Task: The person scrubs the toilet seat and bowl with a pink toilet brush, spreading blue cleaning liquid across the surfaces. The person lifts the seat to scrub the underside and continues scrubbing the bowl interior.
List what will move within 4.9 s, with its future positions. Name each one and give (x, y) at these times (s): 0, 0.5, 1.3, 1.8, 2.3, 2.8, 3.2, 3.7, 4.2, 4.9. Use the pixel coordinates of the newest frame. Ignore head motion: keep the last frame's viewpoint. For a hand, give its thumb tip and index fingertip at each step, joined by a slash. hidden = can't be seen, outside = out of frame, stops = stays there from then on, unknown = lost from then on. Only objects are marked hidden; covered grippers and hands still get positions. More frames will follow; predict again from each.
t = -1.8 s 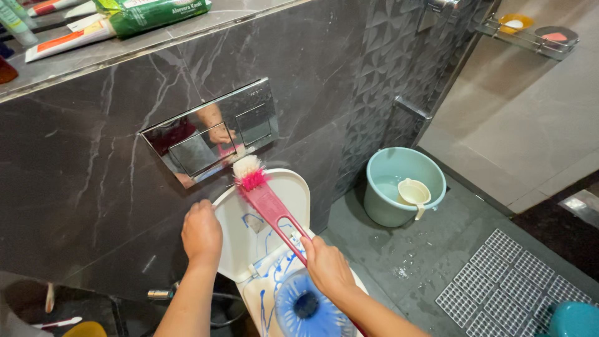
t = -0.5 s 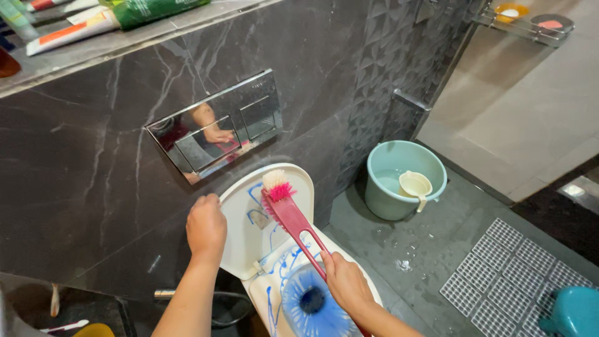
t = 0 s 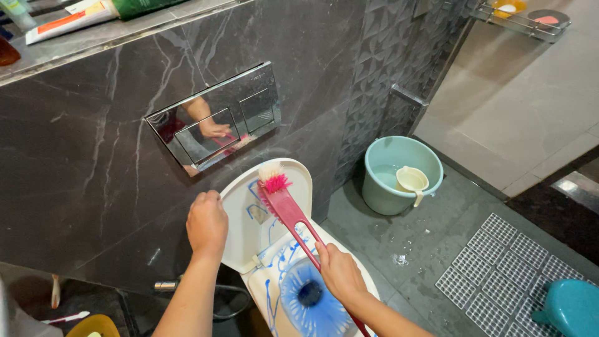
pink toilet brush: (311, 243) (316, 251) (323, 267) (325, 270) (326, 277) (332, 293) (326, 307) (322, 289) (329, 288) (340, 283)
white toilet lid: (259, 213) (264, 217) (269, 218) stops
left hand: (218, 199)/(218, 202) (227, 212)/(226, 213) (229, 221)/(227, 222) (226, 239)/(224, 238) (229, 278)/(227, 279) (258, 304)/(257, 305) (305, 319)/(305, 316) (307, 316)/(309, 311) (311, 318)/(314, 318) (312, 331)/(317, 332)
right hand: (319, 244)/(327, 259) (327, 253)/(334, 268) (334, 273)/(340, 290) (334, 274)/(343, 287) (336, 277)/(346, 289) (332, 288)/(347, 296) (322, 302)/(336, 301) (319, 286)/(331, 288) (325, 284)/(338, 284) (327, 283)/(338, 281)

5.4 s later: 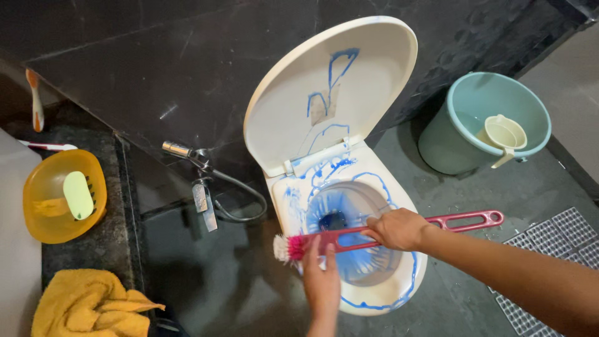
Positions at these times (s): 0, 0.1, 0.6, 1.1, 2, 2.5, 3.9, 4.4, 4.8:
pink toilet brush: (379, 234) (380, 231) (371, 219) (373, 210) (359, 216) (364, 229) (371, 229) (334, 247) (354, 233)
left hand: (330, 248)/(319, 239) (349, 243)/(332, 234) (347, 212)/(349, 213) (357, 209)/(363, 206) (349, 198)/(340, 200) (354, 220)/(353, 220) (374, 237)/(374, 227) (346, 252)/(341, 239) (361, 246)/(359, 234)
right hand: (365, 233)/(374, 227) (364, 230)/(376, 225) (354, 217)/(364, 217) (354, 206)/(367, 207) (353, 212)/(362, 217) (360, 219)/(368, 230) (370, 219)/(373, 233) (336, 243)/(341, 252) (350, 230)/(357, 235)

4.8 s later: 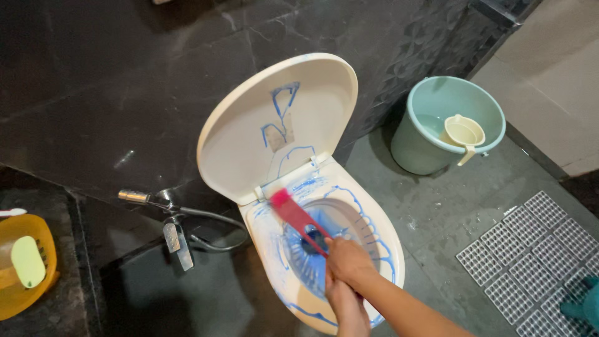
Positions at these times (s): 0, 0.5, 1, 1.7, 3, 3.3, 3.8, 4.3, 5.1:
pink toilet brush: (332, 251) (327, 266) (360, 236) (372, 234) (433, 275) (428, 224) (476, 305) (455, 251) (485, 281)
left hand: (339, 263)/(337, 251) (340, 270)/(338, 255) (360, 237)/(370, 236) (373, 234)/(385, 234) (442, 285)/(445, 276) (435, 234)/(432, 226) (487, 303)/(474, 286) (469, 259)/(457, 247) (498, 297)/(478, 285)
right hand: (329, 248)/(337, 251) (327, 260)/(338, 266) (359, 230)/(363, 242) (372, 226)/(376, 236) (433, 272)/(443, 279) (420, 216)/(424, 226) (476, 302)/(488, 300) (448, 245)/(456, 246) (467, 278)/(476, 275)

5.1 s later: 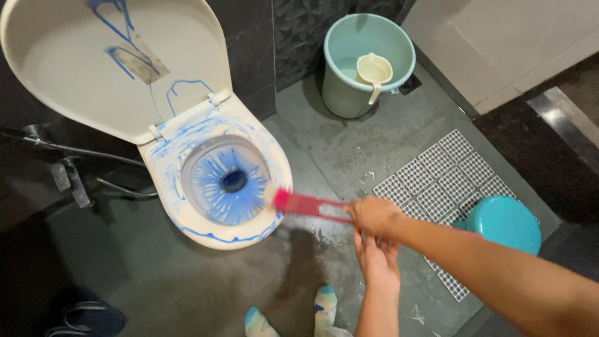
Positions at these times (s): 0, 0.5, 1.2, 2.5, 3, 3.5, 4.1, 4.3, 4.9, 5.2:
pink toilet brush: (360, 214) (343, 233) (318, 264) (284, 246) (297, 238) (300, 228) (292, 218) (298, 223) (274, 203) (256, 186)
left hand: (366, 226)/(358, 219) (349, 247)/(347, 237) (328, 284)/(326, 271) (291, 261)/(290, 249) (300, 251)/(301, 240) (307, 238)/(302, 230) (307, 225)/(302, 221) (312, 231)/(306, 227) (286, 207)/(281, 204) (274, 196)/(271, 191)
right hand: (344, 211)/(356, 210) (333, 229)/(346, 228) (311, 259)/(325, 261) (267, 245)/(283, 243) (274, 241)/(292, 238) (273, 233)/(288, 227) (273, 219)/(289, 213) (274, 229)/(288, 220) (251, 211)/(265, 202) (241, 189)/(258, 187)

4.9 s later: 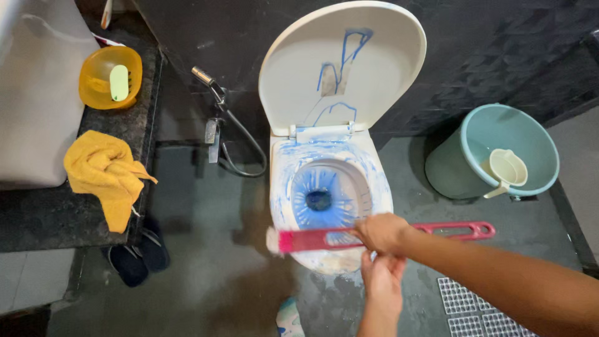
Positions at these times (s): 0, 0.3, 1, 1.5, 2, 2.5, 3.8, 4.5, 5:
pink toilet brush: (374, 236) (363, 212) (357, 221) (356, 233) (368, 239) (341, 187) (344, 141) (353, 187) (351, 158)
left hand: (385, 246)/(376, 239) (378, 230)/(371, 223) (371, 239)/(368, 231) (369, 248)/(368, 243) (379, 248)/(373, 242) (351, 203)/(348, 194) (346, 146)/(344, 138) (365, 198)/(352, 192) (368, 170)/(361, 164)
right hand: (352, 234)/(365, 231) (351, 209)/(362, 214) (348, 217)/(359, 225) (350, 226)/(363, 241) (356, 239)/(367, 236) (330, 184)/(342, 188) (326, 137)/(335, 142) (329, 186)/(341, 185) (346, 150)/(356, 159)

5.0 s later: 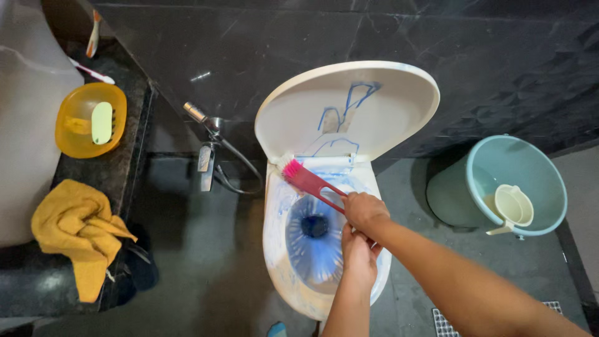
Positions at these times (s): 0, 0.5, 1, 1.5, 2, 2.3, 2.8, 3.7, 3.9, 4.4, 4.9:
pink toilet brush: (348, 206) (373, 226) (341, 237) (372, 246) (400, 261) (418, 264) (431, 271) (426, 282) (416, 293) (390, 310) outside
left hand: (365, 222)/(357, 213) (391, 254)/(381, 235) (358, 265)/(344, 249) (378, 278)/(376, 260) (414, 288)/(408, 280) (426, 285)/(427, 279) (430, 295)/(427, 283) (401, 305)/(398, 275) (391, 310)/(392, 288) (381, 320)/(364, 303) (364, 316)/(374, 320)
right hand: (343, 198)/(353, 205) (372, 216)/(376, 231) (342, 233)/(345, 236) (378, 237)/(377, 249) (404, 252)/(411, 262) (408, 250)/(416, 256) (414, 267)/(415, 263) (401, 282)/(400, 268) (396, 297)/(397, 283) (377, 315)/(380, 301) (369, 335)/(377, 327)

